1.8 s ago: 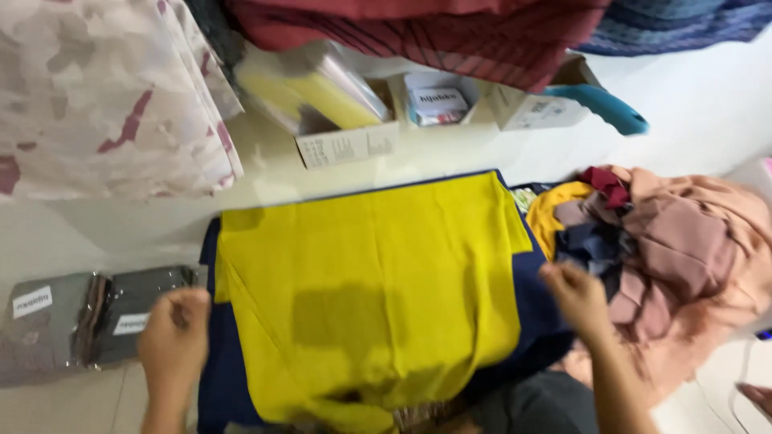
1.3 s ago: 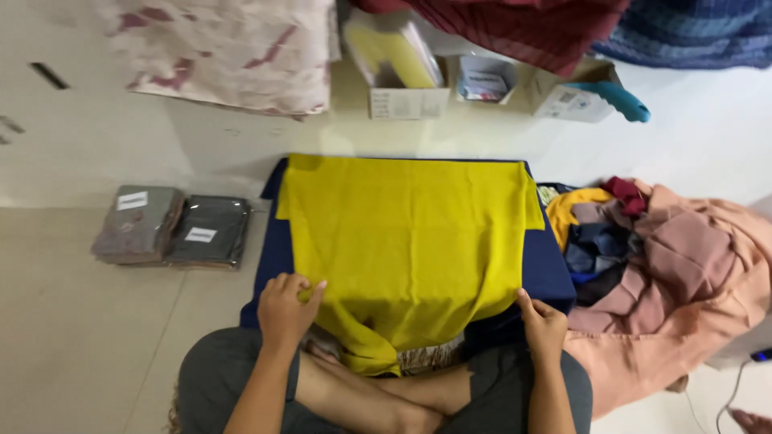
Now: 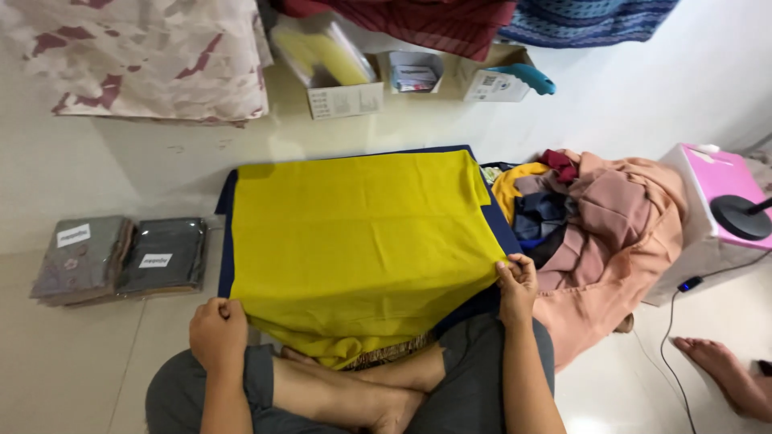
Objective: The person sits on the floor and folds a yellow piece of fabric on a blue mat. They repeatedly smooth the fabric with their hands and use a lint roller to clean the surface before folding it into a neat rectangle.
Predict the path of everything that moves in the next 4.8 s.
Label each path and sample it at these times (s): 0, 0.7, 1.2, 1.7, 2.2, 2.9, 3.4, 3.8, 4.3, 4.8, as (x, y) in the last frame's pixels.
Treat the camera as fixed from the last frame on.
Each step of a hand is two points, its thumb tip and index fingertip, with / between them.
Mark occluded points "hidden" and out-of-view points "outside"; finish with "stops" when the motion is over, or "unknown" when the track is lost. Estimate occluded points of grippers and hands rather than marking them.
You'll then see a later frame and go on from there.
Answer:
yellow fabric: (362, 251) (364, 251) (364, 246) (363, 246) (368, 236) stops
blue lint roller: (519, 75) (519, 75) (519, 75) (519, 75) (519, 75) (536, 59) (298, 263) (278, 252) (333, 251) (276, 179)
left hand: (229, 308)/(234, 316) (229, 308)/(232, 312) (228, 304)/(223, 304) (278, 276)/(265, 253) (280, 276)/(266, 254) (220, 281)/(217, 266) (218, 281)/(222, 267) (216, 284)/(221, 271) (277, 240)/(262, 222) (272, 241)/(261, 222)
right hand: (501, 264)/(512, 259) (499, 260)/(517, 252) (529, 254)/(539, 251) (463, 202)/(463, 187) (517, 166)/(520, 147) (543, 114)/(554, 83) (321, 278)/(314, 259) (296, 271)/(293, 251) (349, 278)/(348, 250) (289, 199)/(292, 178)

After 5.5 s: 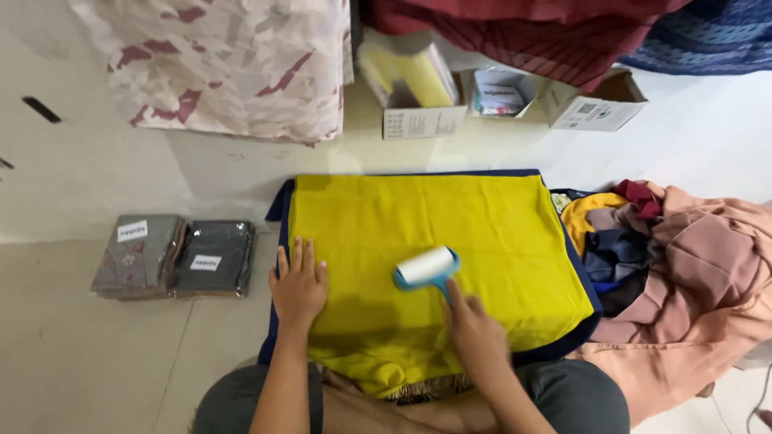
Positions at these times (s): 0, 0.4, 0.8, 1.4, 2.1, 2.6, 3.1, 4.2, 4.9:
blue lint roller: (431, 272) (385, 183) (443, 295) (444, 211) (490, 308) (490, 229) (485, 215) (515, 183) (564, 271)
right hand: (444, 310)/(447, 281) (394, 205)/(396, 186) (458, 342)/(463, 309) (448, 236)/(458, 218) (502, 354)/(513, 322) (494, 257)/(505, 239) (489, 246)/(500, 227) (523, 206)/(531, 192) (571, 309)/(587, 286)

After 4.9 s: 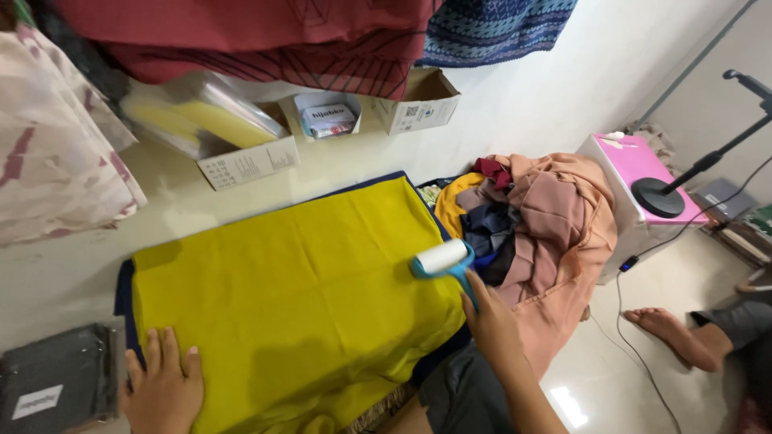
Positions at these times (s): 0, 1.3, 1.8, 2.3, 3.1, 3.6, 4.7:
yellow fabric: (296, 307) (296, 307) (296, 307) (312, 334) (332, 344) (333, 354) (324, 285)
blue lint roller: (446, 263) (444, 98) (445, 106) stops
right hand: (462, 297)/(468, 270) (454, 114)/(460, 95) (498, 139)/(500, 125) (477, 298)/(475, 302) (464, 328)/(460, 311) (475, 333)/(477, 327) (452, 140)/(458, 139)

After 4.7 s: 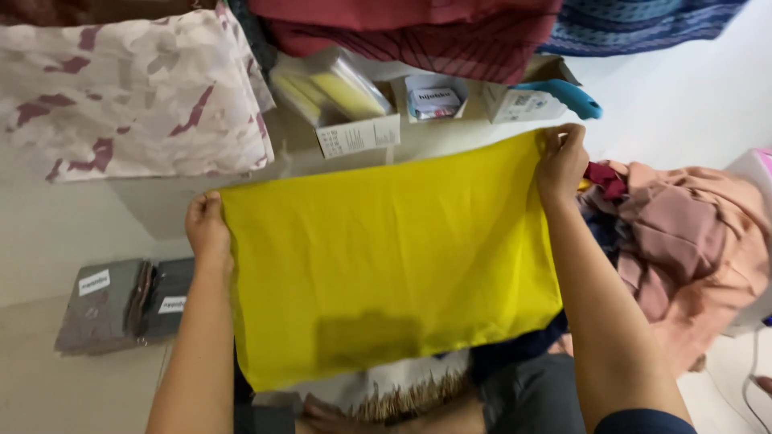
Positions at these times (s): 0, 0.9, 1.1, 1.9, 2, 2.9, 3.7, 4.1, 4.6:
blue lint roller: (557, 92) (557, 92) (557, 92) (557, 92) (557, 92) (556, 71) (244, 287) (366, 364) (302, 225)
left hand: (211, 194)/(213, 200) (244, 195)/(240, 199) (245, 198)/(242, 202) (255, 213)/(229, 200) (277, 262)/(270, 246) (249, 331)/(243, 312) (197, 334)/(202, 316) (266, 302)/(254, 286) (292, 295)/(274, 271)
right hand: (553, 134)/(560, 134) (503, 160)/(504, 159) (491, 174)/(499, 161) (524, 170)/(532, 158) (511, 213)/(515, 197) (571, 88)/(580, 89) (268, 306)/(258, 286) (401, 395)/(385, 363) (316, 247)/(316, 226)

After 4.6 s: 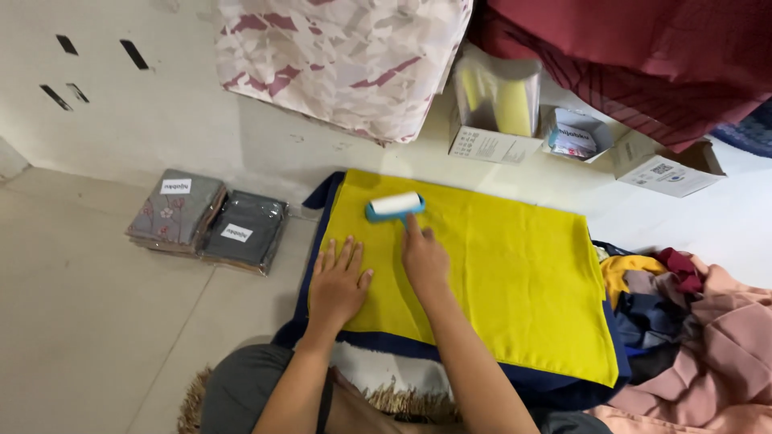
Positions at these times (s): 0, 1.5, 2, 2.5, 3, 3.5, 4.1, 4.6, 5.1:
blue lint roller: (398, 210) (455, 220) (510, 347) (503, 212) (536, 341) (562, 292) (569, 271) (600, 345) (587, 229)
right hand: (404, 235)/(410, 215) (456, 250)/(466, 229) (514, 401)/(529, 371) (501, 234)/(513, 221) (539, 393)/(556, 368) (559, 330)/(576, 312) (567, 307)/(581, 288) (598, 389)/(620, 369) (584, 251)/(597, 240)

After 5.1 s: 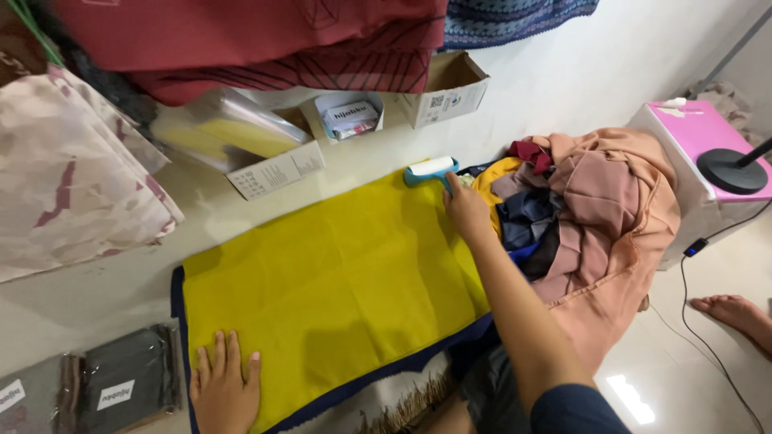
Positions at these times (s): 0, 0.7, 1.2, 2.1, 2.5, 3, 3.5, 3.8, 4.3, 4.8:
yellow fabric: (335, 295) (335, 295) (335, 295) (337, 297) (340, 286) (335, 283) (346, 283) (343, 283) (339, 281) (344, 309)
blue lint roller: (433, 172) (462, 77) (467, 93) stops
right hand: (443, 192)/(448, 175) (495, 113)/(496, 84) (500, 128)/(517, 96) (509, 295)/(499, 289) (510, 275)/(505, 270) (517, 272)/(510, 269) (513, 265)/(512, 263) (513, 264)/(512, 262) (521, 267)/(518, 270) (502, 239)/(501, 240)

